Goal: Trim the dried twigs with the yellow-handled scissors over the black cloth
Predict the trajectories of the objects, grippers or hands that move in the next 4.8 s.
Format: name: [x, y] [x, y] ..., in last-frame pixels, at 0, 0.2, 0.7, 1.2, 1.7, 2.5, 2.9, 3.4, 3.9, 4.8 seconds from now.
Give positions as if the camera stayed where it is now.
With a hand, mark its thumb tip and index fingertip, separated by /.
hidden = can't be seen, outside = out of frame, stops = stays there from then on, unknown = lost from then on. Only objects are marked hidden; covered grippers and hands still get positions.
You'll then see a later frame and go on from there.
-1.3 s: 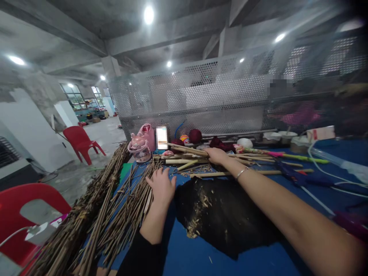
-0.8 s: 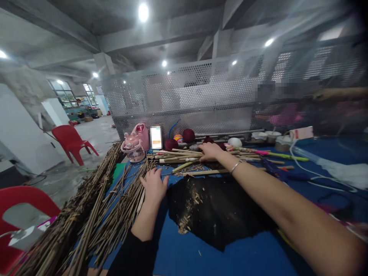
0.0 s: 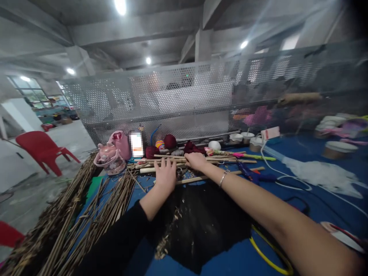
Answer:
bundle of pale bamboo sticks: [181, 163] [173, 163] [175, 163] [173, 162] [179, 160] [177, 161] [180, 161] stops
short yellow-green bamboo stick: [166, 173] [166, 173] [166, 173] hidden hidden hidden hidden hidden hidden [185, 158]
bunch of thin dried twigs: [112, 209] [112, 209] [106, 221] [118, 195] stops
left hand: [174, 175]/[175, 162] [155, 185]/[156, 179] [120, 261]/[130, 239] [173, 173]/[180, 165] [173, 170]/[179, 162] [176, 163]/[177, 163] [176, 167]/[178, 163] [178, 165]/[178, 163] [176, 166]/[168, 153] [172, 170]/[163, 156]
right hand: [186, 164]/[187, 159] [186, 165]/[186, 160] [189, 163]/[187, 159] [186, 160]/[185, 158] [198, 175]/[195, 174] [196, 165]/[188, 164] [202, 165]/[195, 160] [230, 171]/[226, 166] [188, 161]/[188, 162] [200, 150]/[201, 147]

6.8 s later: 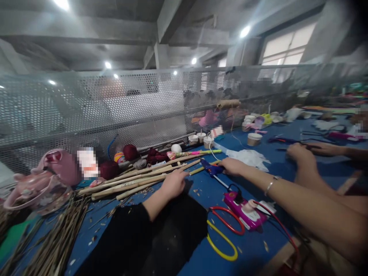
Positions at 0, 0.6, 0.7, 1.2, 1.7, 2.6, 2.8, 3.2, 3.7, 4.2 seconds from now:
bundle of pale bamboo sticks: [144, 179] [144, 177] [142, 176] [138, 174] [141, 172] [144, 171] [145, 170] stops
left hand: [182, 180]/[189, 175] [139, 193]/[138, 175] [135, 186]/[136, 172] [130, 186]/[135, 173] [129, 180]/[130, 174] stops

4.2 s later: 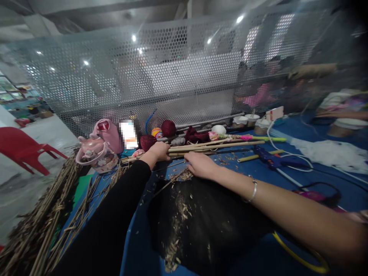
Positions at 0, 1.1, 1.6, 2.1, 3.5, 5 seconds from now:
black cloth: [206, 219] [206, 219] [206, 219] [206, 219] [206, 219] [203, 229]
yellow-handled scissors: [289, 248] [289, 248] [289, 248] [289, 248] [283, 232] [249, 182]
thin brown twig: [170, 182] [162, 188] [167, 192] [167, 192] [167, 192] [169, 208]
thin brown twig: hidden hidden [175, 179] [180, 164] [185, 202] [173, 209]
right hand: [188, 167]/[186, 162] [188, 182]/[180, 169] [185, 176]/[180, 177] [198, 165]/[193, 165] [286, 229]/[270, 219] [193, 198]/[192, 201]

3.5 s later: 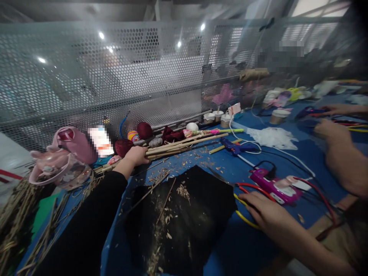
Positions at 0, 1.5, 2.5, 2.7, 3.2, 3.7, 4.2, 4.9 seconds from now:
yellow-handled scissors: [241, 205] [216, 170] stops
thin brown twig: [148, 192] [147, 210] [203, 216] stops
thin brown twig: [166, 200] [152, 210] [204, 215] stops
right hand: [244, 202]/[234, 197] [169, 195]/[169, 198] [176, 190]/[169, 190] [170, 169]/[163, 166] [148, 191]/[151, 186] [147, 178]/[143, 181] [154, 196]/[150, 185] [115, 212]/[119, 191]

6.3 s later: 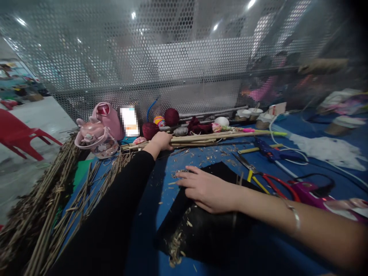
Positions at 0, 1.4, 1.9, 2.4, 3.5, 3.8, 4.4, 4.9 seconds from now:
right hand: [195, 201]/[188, 200] [191, 189]/[194, 172] [178, 195]/[174, 165] [170, 179]/[164, 164] [152, 192]/[147, 180] [168, 183]/[164, 187] [206, 198]/[196, 197] [175, 193]/[172, 193]

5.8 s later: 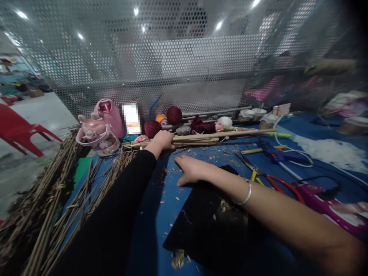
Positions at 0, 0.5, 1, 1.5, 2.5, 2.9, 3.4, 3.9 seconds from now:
black cloth: [216, 222] [216, 222] [216, 222] [223, 223] [194, 192] stops
right hand: [177, 186]/[173, 167] [150, 185]/[147, 172] [167, 182]/[162, 188] [210, 195]/[205, 197] [164, 164]/[163, 164] [208, 155]/[205, 149] [203, 150]/[205, 150] [198, 157]/[192, 155]

